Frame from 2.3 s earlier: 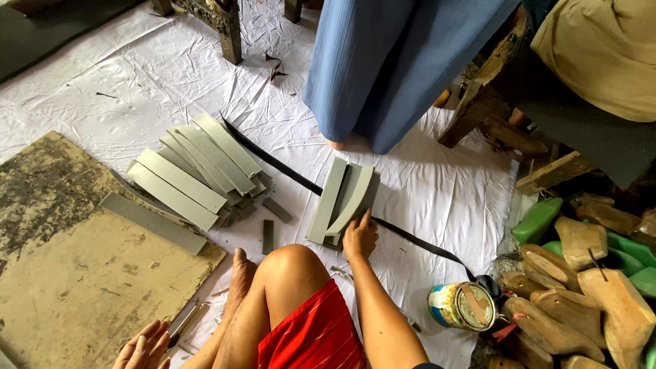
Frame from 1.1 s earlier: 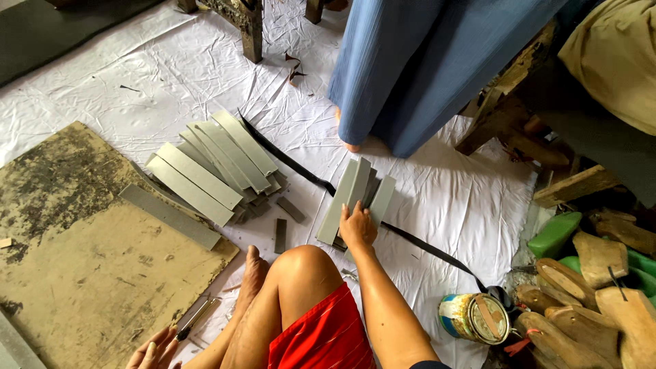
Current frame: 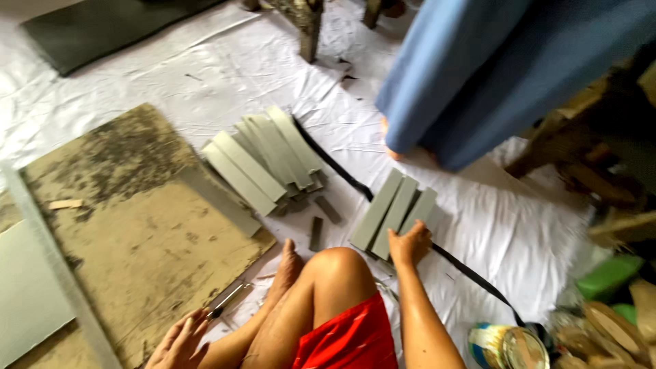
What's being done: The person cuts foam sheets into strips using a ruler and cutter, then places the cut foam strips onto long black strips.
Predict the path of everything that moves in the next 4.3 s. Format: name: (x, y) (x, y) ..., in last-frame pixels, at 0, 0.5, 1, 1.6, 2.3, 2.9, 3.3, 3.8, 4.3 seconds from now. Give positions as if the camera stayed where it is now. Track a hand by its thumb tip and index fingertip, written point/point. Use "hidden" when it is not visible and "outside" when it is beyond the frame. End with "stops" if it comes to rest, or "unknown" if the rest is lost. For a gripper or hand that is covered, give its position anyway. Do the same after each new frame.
bunch of grey foam strips: (239, 179) (239, 179) (231, 178) (135, 290) (160, 304) (149, 309) (153, 331) (154, 324) (317, 218)
left hand: (186, 326)/(197, 312) (199, 320)/(205, 311) (204, 314)/(212, 307) (132, 294)/(150, 263) (149, 290)/(179, 278) (125, 309)/(164, 279) (157, 323)/(176, 312) (195, 315)/(184, 326) (249, 307)/(252, 268)
right hand: (391, 230)/(417, 221) (260, 187)/(267, 174) (250, 198)/(261, 186) (179, 288)/(182, 284) (222, 225)/(237, 209) (199, 240)/(183, 233) (206, 327)/(205, 324) outside/(205, 341) (335, 252)/(335, 230)

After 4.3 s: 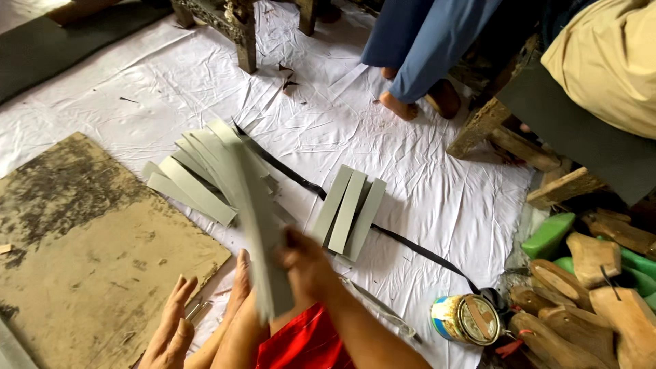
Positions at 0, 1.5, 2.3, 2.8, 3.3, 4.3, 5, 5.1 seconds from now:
bunch of grey foam strips: (256, 220) (332, 198) stops
bunch of grey foam strips: hidden (212, 159) (211, 161) (214, 159) (213, 149) (137, 350) (150, 341) (150, 339)
left hand: (189, 317)/(195, 280) (177, 350)/(181, 340) unknown
right hand: (278, 250)/(277, 229) (198, 179)/(214, 165) (217, 185)/(226, 163) (217, 180)/(223, 162) (211, 162)/(224, 143) (146, 368)/(134, 322) (155, 309)/(143, 290) (161, 250)/(171, 231)

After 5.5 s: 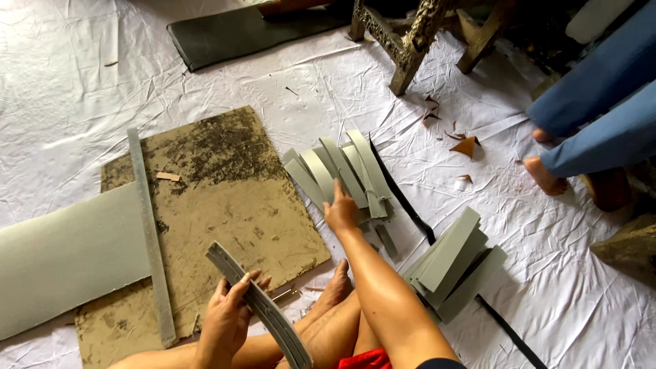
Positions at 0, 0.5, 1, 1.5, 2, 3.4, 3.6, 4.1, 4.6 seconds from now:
bunch of grey foam strips: (262, 305) (284, 307) (341, 323) (507, 276) (465, 263) stops
bunch of grey foam strips: hidden hidden hidden hidden hidden (363, 200) (357, 212) (364, 179) (368, 176)
left hand: (247, 278)/(246, 276) (268, 265)/(265, 257) (339, 297)/(334, 276) (301, 306)/(303, 294) (281, 309)/(283, 297) (351, 262)/(351, 254) (342, 275)/(338, 283) (290, 347)/(291, 333) (291, 336)/(287, 322)
right hand: (324, 206)/(339, 179) (311, 339)/(299, 295) outside/(367, 333) (489, 276)/(513, 287) (456, 268)/(468, 264) (362, 236)/(360, 221) (351, 259)/(350, 244) (372, 200)/(382, 185) (372, 200)/(384, 187)

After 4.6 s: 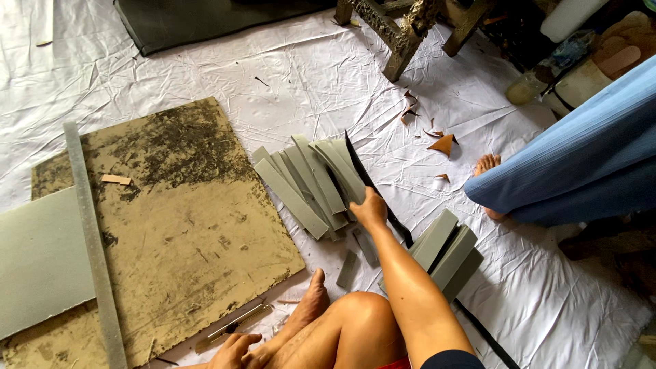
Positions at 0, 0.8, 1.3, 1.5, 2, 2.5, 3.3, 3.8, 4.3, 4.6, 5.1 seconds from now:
bunch of grey foam strips: (346, 176) (263, 288) (256, 351) (262, 361) (370, 311) (463, 289) (456, 288) stops
bunch of grey foam strips: hidden hidden (293, 200) (293, 200) (293, 200) (293, 200) (293, 200) (286, 188) (279, 186) (242, 209) (155, 336)
left hand: (266, 352)/(262, 335) (267, 280)/(256, 256) (264, 318)/(247, 309) (267, 330)/(264, 305) (306, 329)/(296, 288) (259, 324)/(264, 311) (242, 334)/(246, 320) (241, 330)/(244, 322) (245, 328)/(247, 322) (228, 313)/(235, 293) (170, 338)/(166, 311)
right hand: (351, 202)/(363, 188) (297, 340)/(286, 312) outside/(269, 344) outside/(285, 329) outside/(393, 307) (451, 285)/(480, 283) (390, 234)/(399, 222) (303, 208)/(305, 188) (292, 210)/(296, 182) (265, 244)/(264, 206) outside/(223, 367)

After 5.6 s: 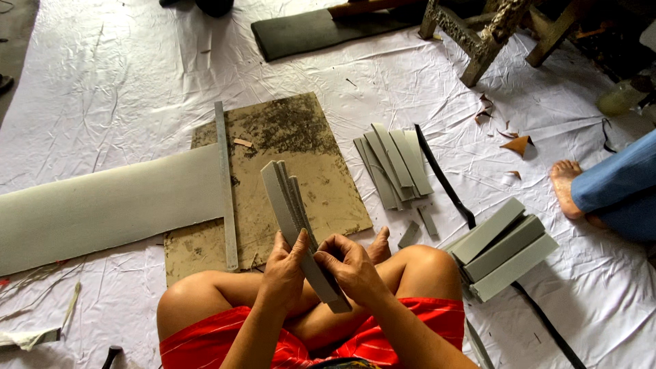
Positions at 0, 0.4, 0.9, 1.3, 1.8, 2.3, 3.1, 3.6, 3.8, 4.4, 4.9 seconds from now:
bunch of grey foam strips: (299, 234) (314, 249) (295, 251) (283, 254) (277, 258) (292, 243) (298, 244) (306, 246) (299, 251) (290, 221) (287, 192)
single grey foam strip: (394, 156) (394, 156) (394, 156) (394, 156) (394, 156) (394, 156) (394, 156) (394, 156) (394, 156) (389, 144) (310, 176)
left hand: (302, 232)/(302, 223) (314, 237)/(314, 234) (294, 247)/(307, 221) (275, 258)/(303, 233) (269, 263)/(298, 248) (293, 257)/(300, 219) (289, 240)/(308, 238) (297, 248)/(306, 239) (288, 246)/(303, 246) (300, 226)/(300, 225) (314, 195)/(302, 194)
right hand: (316, 253)/(321, 257) (327, 259)/(333, 262) (325, 279)/(323, 286) (304, 285)/(307, 274) (318, 270)/(317, 269) (313, 260)/(313, 262) (337, 239)/(343, 254) (320, 253)/(326, 257) (332, 261)/(353, 268) (392, 169)/(406, 158) (330, 233)/(345, 203)

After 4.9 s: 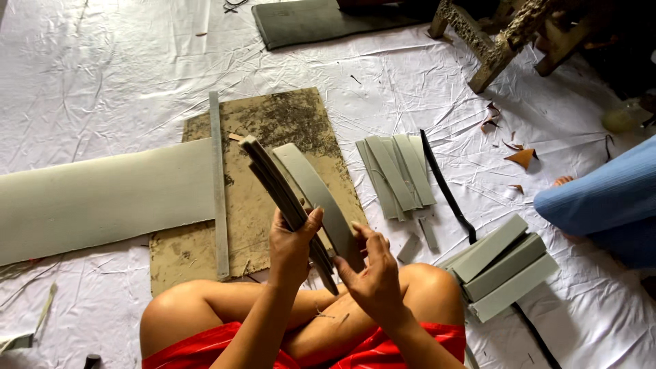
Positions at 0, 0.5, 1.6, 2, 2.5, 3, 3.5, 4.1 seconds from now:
bunch of grey foam strips: (291, 210) (266, 226) (309, 265) (314, 267) (305, 264) (369, 276) (575, 305) (526, 302)
single grey foam strip: (320, 200) (338, 227) hidden hidden hidden hidden hidden hidden
left hand: (319, 213)/(306, 210) (291, 238)/(283, 231) (314, 261)/(327, 240) (320, 262)/(332, 243) (308, 252)/(317, 231) (380, 283)/(387, 274) (361, 276)/(363, 266) (306, 277)/(306, 275)
right hand: (336, 258)/(354, 225) (373, 277)/(379, 242) (331, 316)/(334, 275) (331, 314)/(333, 271) (328, 324)/(331, 279) (390, 324)/(371, 305) (560, 320)/(545, 322) (508, 315)/(504, 321)

